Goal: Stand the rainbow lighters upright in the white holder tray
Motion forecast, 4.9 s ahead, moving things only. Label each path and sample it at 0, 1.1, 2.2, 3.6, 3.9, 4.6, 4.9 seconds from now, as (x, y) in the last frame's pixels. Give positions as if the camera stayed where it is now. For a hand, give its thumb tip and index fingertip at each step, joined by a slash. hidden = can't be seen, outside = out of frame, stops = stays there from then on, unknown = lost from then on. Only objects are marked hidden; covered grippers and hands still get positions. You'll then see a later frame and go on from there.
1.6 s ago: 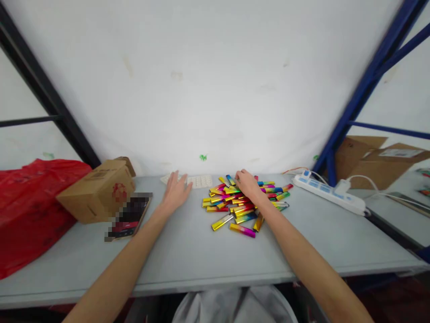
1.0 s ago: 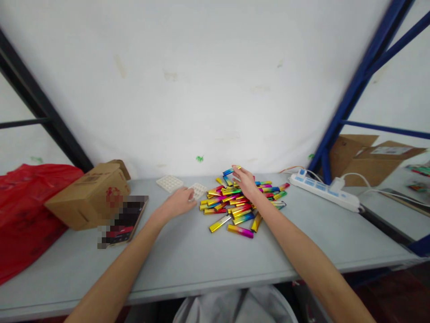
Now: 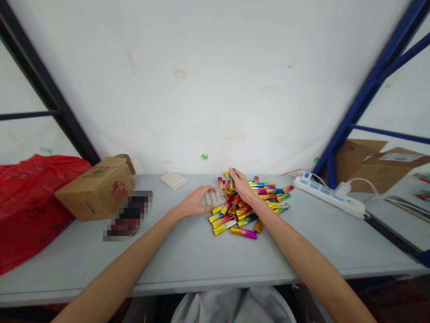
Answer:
blue and gold lighter: (230, 178) (224, 180) (207, 187) stops
left hand: (214, 207)/(216, 194) (209, 208)/(204, 194) stops
right hand: (229, 167)/(229, 177) (222, 170)/(217, 180) (205, 186)/(207, 186) (219, 173)/(218, 183) unknown

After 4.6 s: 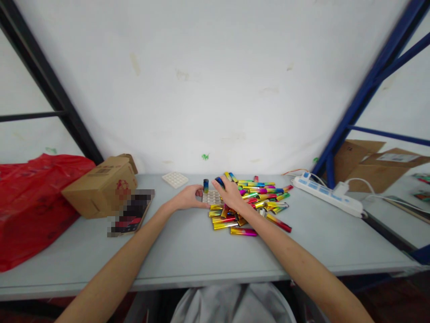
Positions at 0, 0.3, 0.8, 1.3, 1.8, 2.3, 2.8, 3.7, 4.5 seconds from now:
blue and gold lighter: (220, 183) (220, 187) (220, 187) (215, 186) (210, 188) (206, 189) stops
right hand: (212, 182)/(216, 188) (209, 185)/(217, 195) (212, 185)/(215, 191) (208, 187)/(212, 192) (207, 191)/(210, 190) (204, 193)/(210, 191) (213, 187)/(219, 186) (216, 190)/(216, 189) (213, 189)/(219, 198)

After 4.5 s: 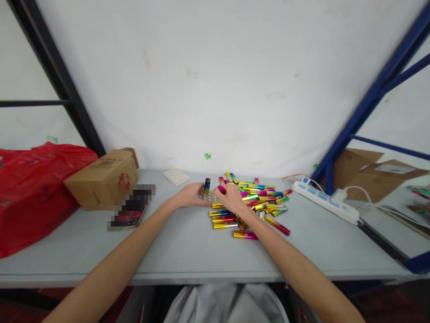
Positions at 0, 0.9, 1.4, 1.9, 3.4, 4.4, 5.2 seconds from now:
magenta and gold lighter: (222, 189) (211, 191) (206, 209) (206, 192) (206, 187) stops
right hand: (214, 189)/(219, 197) (211, 192)/(211, 192) (207, 193)/(207, 193) (206, 196)/(201, 186) (203, 189)/(207, 172) (222, 180)/(223, 176) (238, 170)/(238, 168)

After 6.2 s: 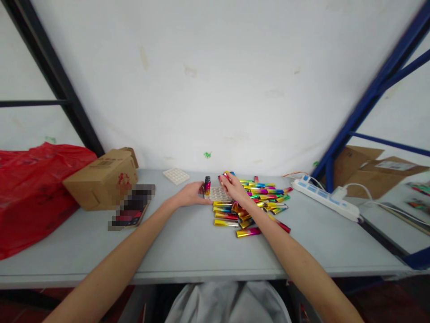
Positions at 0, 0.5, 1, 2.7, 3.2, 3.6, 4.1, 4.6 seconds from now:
red and gold lighter: (226, 178) (225, 182) (215, 186) (208, 189) stops
blue and gold lighter: hidden hidden hidden hidden (229, 184) (227, 182) (221, 185) (221, 189)
right hand: (220, 175)/(221, 183) (219, 181)/(224, 190) (210, 185)/(215, 192) (246, 186)/(242, 183) (232, 183)/(232, 181) (222, 181)/(219, 181) (223, 179)/(221, 180) (217, 191)/(216, 190)

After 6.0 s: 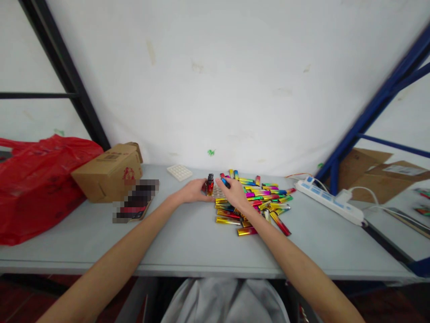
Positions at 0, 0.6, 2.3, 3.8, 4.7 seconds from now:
blue and gold lighter: (226, 183) (223, 182) (210, 188) (208, 192) (208, 192)
green and gold lighter: hidden hidden hidden (242, 168) (237, 177)
right hand: (215, 180)/(222, 190) (216, 181)/(217, 184) (206, 194)/(214, 192) (240, 171)/(241, 172) (229, 172)/(235, 187)

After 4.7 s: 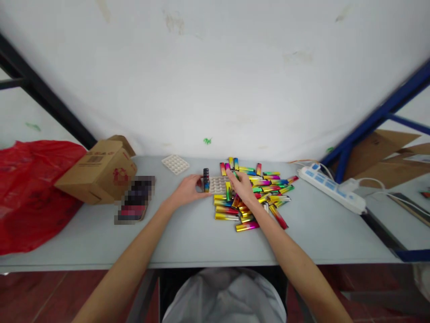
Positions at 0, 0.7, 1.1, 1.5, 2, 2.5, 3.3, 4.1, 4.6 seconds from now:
green and gold lighter: (235, 176) (230, 178) (216, 181) (213, 178) stops
green and gold lighter: (228, 190) hidden hidden hidden (229, 190) (228, 180) (233, 173) (228, 177) (226, 182)
right hand: (226, 170)/(234, 183) (222, 173)/(223, 179) (215, 177)/(218, 181) (211, 177)/(213, 177) (221, 195)/(225, 185) (224, 180)/(222, 173) (227, 173)/(228, 167) (222, 173)/(221, 177) (217, 178)/(225, 186)

